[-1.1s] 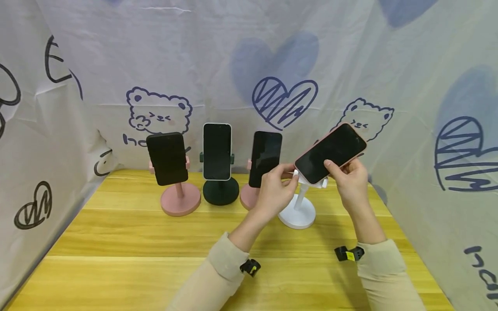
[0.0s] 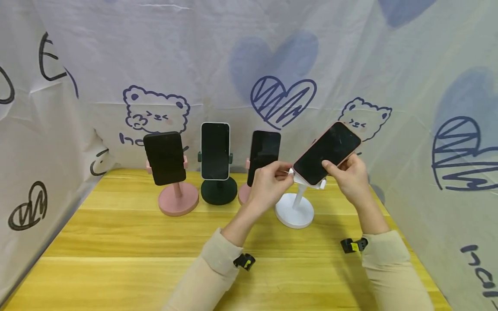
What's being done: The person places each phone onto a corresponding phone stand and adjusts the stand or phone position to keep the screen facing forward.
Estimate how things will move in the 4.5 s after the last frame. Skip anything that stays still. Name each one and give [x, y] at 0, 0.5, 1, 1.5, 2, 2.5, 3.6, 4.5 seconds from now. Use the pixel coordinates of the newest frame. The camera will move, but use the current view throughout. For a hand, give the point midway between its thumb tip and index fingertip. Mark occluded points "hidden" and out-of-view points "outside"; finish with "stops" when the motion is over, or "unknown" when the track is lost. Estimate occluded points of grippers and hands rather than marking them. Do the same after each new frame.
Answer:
phone with pink case: [327, 154] [323, 153] [318, 155] [317, 155] [316, 155] [314, 157] [311, 164] [308, 175]
right hand: [321, 160] [317, 159] [314, 157] [324, 143] [322, 143] [320, 145] [318, 154] [315, 164]

